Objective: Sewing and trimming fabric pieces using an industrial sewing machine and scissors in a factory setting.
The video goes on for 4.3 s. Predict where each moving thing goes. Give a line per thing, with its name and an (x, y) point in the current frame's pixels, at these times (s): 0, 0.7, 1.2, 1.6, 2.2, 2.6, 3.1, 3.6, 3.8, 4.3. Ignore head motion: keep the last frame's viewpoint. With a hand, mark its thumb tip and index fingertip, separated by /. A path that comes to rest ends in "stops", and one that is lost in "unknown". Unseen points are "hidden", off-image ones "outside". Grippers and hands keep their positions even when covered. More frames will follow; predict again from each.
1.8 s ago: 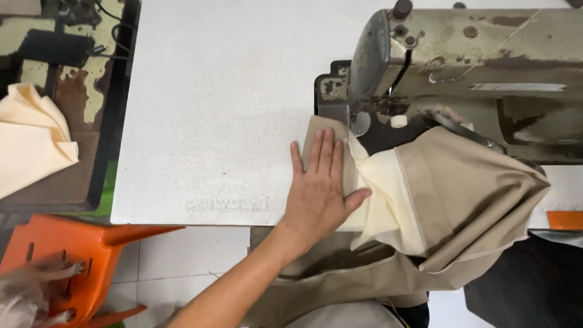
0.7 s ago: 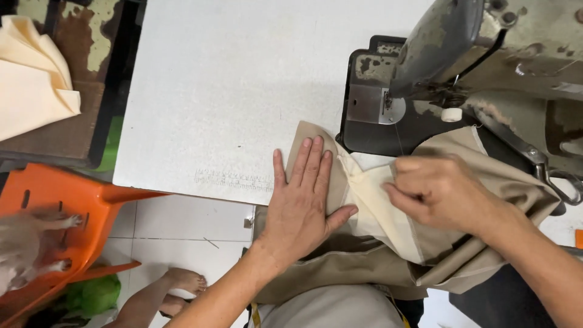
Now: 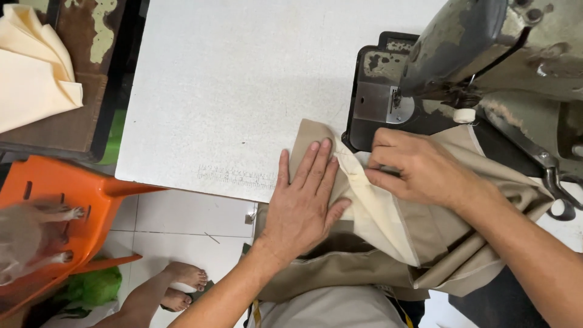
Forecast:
khaki trouser panel with cream pocket lining: (401, 210) (410, 220) (441, 204) (430, 204) (452, 178) (451, 178) (480, 169) (474, 154) (470, 148) (459, 177)
left hand: (352, 200)/(337, 157) (352, 203)/(341, 155) (358, 182)/(360, 155) (370, 183)/(376, 148) (397, 151)/(396, 115) (400, 153)/(389, 116) (390, 191)/(382, 133) (371, 168)/(375, 123) (350, 168)/(360, 126) (340, 186)/(347, 156)
right hand: (365, 174)/(379, 172) (380, 172)/(382, 159) (360, 200)/(362, 171) (399, 120)/(398, 118) (407, 118)/(431, 118) (406, 122)/(429, 120) (390, 202)/(387, 174) (396, 193)/(390, 165) (400, 195)/(389, 170) (337, 234)/(336, 210)

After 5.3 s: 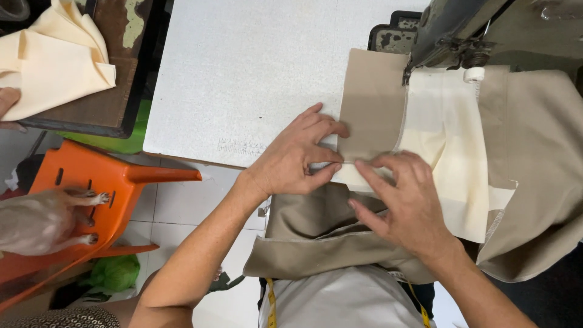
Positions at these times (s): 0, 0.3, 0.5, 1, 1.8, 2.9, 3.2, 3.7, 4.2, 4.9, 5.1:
khaki trouser panel with cream pocket lining: (469, 141) (474, 139) (479, 139) (480, 124) (455, 128) (478, 89) (483, 80) (487, 80) (426, 76) outside outside
left hand: (340, 164)/(338, 167) (371, 138)/(379, 119) (385, 151)/(387, 130) (371, 146)/(395, 128) (378, 114)/(399, 86) (389, 113)/(403, 81) (400, 108)/(401, 71) (399, 105)/(406, 63) (400, 89)/(400, 48) (412, 33)/(405, 27) (416, 47)/(431, 3)
right hand: (351, 199)/(357, 164) (351, 197)/(361, 164) (363, 196)/(376, 160) (373, 182)/(389, 143) (523, 225)/(565, 239) (383, 143)/(391, 108) (402, 134)/(401, 101) (397, 139)/(397, 112) (421, 123)/(406, 97) outside unknown

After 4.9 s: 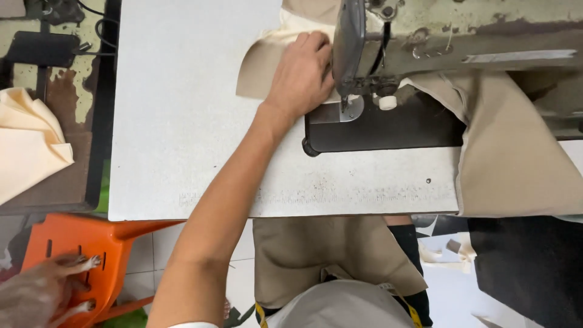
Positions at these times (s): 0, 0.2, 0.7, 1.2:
khaki trouser panel with cream pocket lining: (305, 32) (299, 35) (277, 18) (201, 88)
left hand: (336, 68)/(330, 63) (345, 78)/(349, 38) (273, 39)/(254, 18) (257, 186)/(247, 148)

